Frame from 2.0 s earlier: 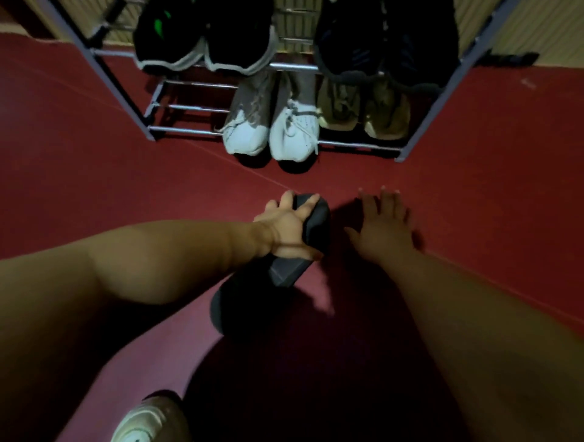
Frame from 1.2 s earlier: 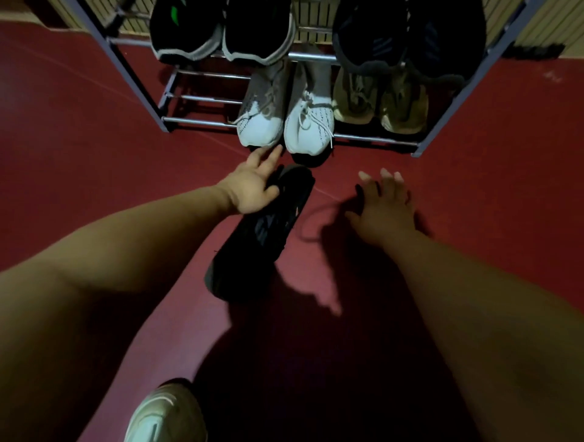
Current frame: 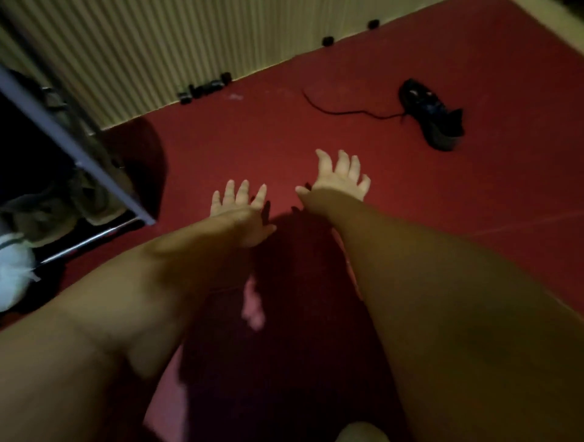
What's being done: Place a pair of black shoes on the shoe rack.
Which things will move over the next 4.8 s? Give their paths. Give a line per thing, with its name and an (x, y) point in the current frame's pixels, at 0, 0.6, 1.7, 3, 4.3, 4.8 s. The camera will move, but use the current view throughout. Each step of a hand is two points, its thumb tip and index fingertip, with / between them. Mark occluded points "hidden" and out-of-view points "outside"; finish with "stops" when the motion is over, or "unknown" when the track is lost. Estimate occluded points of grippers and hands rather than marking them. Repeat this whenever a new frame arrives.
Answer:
black shoe with orange marks: (431, 114) (431, 114) (437, 130) (363, 174) (57, 377) (51, 394)
left hand: (275, 225)/(263, 180) (372, 196)/(328, 160) (373, 196)/(330, 159) (303, 219)/(277, 174) outside outside
right hand: (299, 182)/(320, 145) (410, 166)/(439, 144) (428, 166)/(433, 162) (347, 196)/(367, 155) (124, 352)/(59, 334) (130, 342)/(72, 333)

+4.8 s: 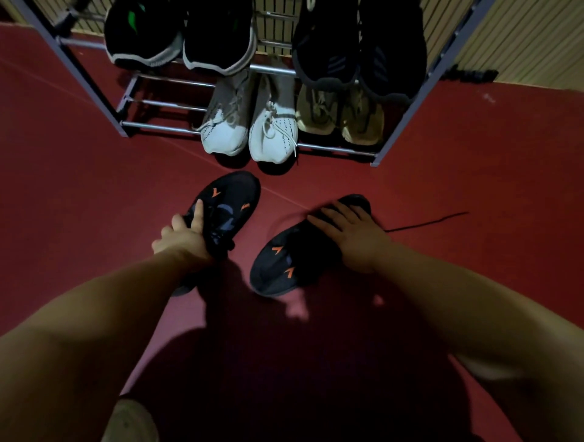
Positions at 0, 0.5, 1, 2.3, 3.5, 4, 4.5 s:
black shoe with orange marks: (219, 223) (218, 225) (290, 222) (291, 235) (203, 169) (120, 98) (123, 60)
black shoe with orange marks: (310, 246) (310, 246) (302, 265) (357, 257) (304, 175) (204, 121) (197, 104)
left hand: (227, 250)/(197, 198) (230, 246)/(193, 193) (276, 240)/(286, 166) (290, 283)/(276, 223) (224, 233)/(184, 179) (162, 136)/(121, 95) (156, 96)/(136, 71)
right hand: (338, 246)/(310, 211) (333, 246)/(304, 210) (336, 186)/(336, 163) (370, 265)/(371, 257) (286, 238)/(319, 194) (190, 181)/(230, 129) (178, 102)/(203, 84)

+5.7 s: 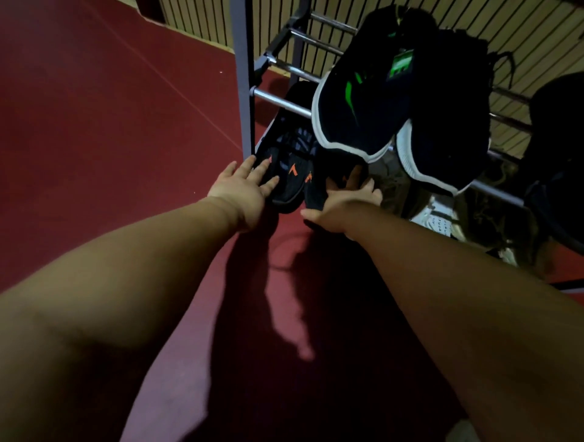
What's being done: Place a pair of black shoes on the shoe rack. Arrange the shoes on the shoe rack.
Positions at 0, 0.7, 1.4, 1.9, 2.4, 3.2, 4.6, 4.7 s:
black shoe with orange marks: (330, 178) (332, 191) (332, 191) hidden hidden hidden hidden hidden
left hand: (250, 205)/(278, 165) outside outside outside outside outside outside outside
right hand: (301, 208)/(325, 173) outside/(377, 13) outside outside outside outside outside outside

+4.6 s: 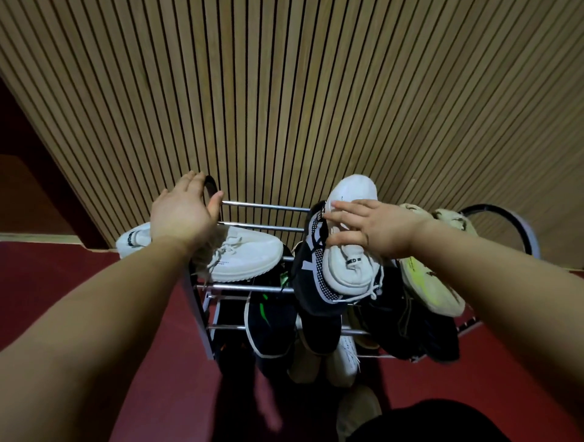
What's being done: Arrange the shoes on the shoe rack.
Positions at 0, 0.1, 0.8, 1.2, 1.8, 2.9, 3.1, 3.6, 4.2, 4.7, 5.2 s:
white knit sneaker: (351, 237) (352, 238) (350, 252) (350, 252) (350, 252) (415, 244) (417, 242) (427, 240) (320, 217) (282, 226) (282, 231)
white knit sneaker: (224, 252) (224, 252) (218, 248) (268, 232) (324, 189) (357, 224) (357, 226) (343, 220) (245, 232) (229, 232) (227, 238)
left hand: (218, 190)/(200, 171) (217, 189)/(200, 170) (218, 188)/(201, 167) (217, 187)/(200, 167) (217, 191)/(202, 176) (377, 278)/(343, 222) (379, 268)/(345, 220) (356, 261)/(344, 223) (267, 268)/(249, 237) (253, 284)/(222, 237) (241, 290)/(221, 243)
right hand: (372, 251)/(324, 239) (356, 244)/(321, 237) (233, 270)/(226, 208) (311, 255)/(292, 196) (339, 218)/(297, 159) (440, 248)/(401, 222) (426, 252)/(408, 222) (405, 274)/(423, 232) (305, 267)/(302, 230) (256, 268)/(266, 243) (259, 262)/(269, 245)

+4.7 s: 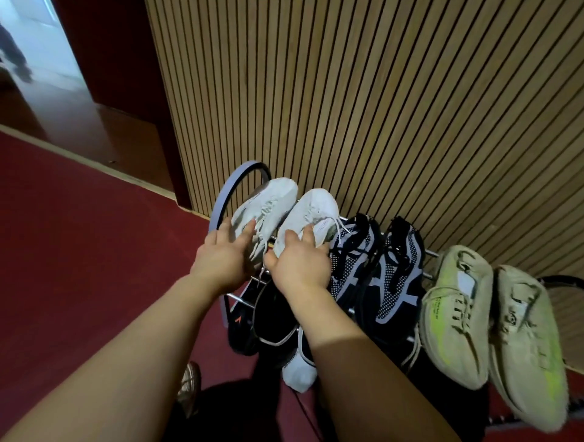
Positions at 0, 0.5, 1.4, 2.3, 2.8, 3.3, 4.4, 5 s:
white knit sneaker: (308, 223) (307, 227) (298, 232) (292, 284) stops
white knit sneaker: (262, 214) (258, 218) (259, 214) (250, 219) stops
black sneaker with gray pattern: (394, 278) (394, 278) (394, 278) (400, 257) (404, 258) (407, 259) (431, 258) (283, 233)
left hand: (262, 263)/(252, 214) (249, 263)/(248, 218) (260, 254)/(252, 214) (327, 282)/(321, 243) (331, 274)/(322, 237) (328, 272)/(321, 235) (311, 284)/(302, 215) (232, 256)/(237, 183)
right hand: (268, 249)/(288, 233) (270, 244)/(290, 236) (261, 278)/(279, 231) (380, 301)/(394, 264) (377, 296)/(422, 260) (378, 293)/(428, 253) (415, 269)/(395, 209) (293, 230)/(263, 204)

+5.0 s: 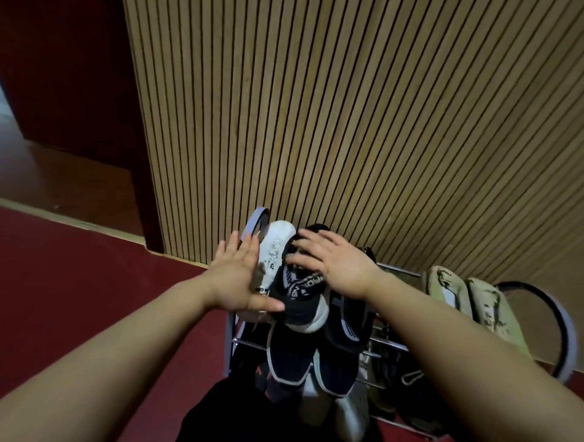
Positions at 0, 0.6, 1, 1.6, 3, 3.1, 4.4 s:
black sneaker with gray pattern: (301, 273) (315, 263) (318, 268) (319, 268) (322, 269) (322, 269) (371, 287)
black sneaker with gray pattern: (351, 314) (357, 286) (364, 288) (388, 295) (392, 308) (391, 307) (408, 298)
left hand: (291, 306)/(259, 232) (334, 294)/(316, 243) (340, 296)/(321, 251) (340, 296)/(323, 251) (342, 300)/(324, 254) (341, 301)/(325, 254) (377, 305)/(371, 271)
right hand: (315, 270)/(285, 250) (326, 340)/(341, 281) (354, 346)/(366, 286) (409, 337)/(407, 279) (417, 314)/(378, 290) (405, 312)/(381, 286) (384, 343)/(403, 301)

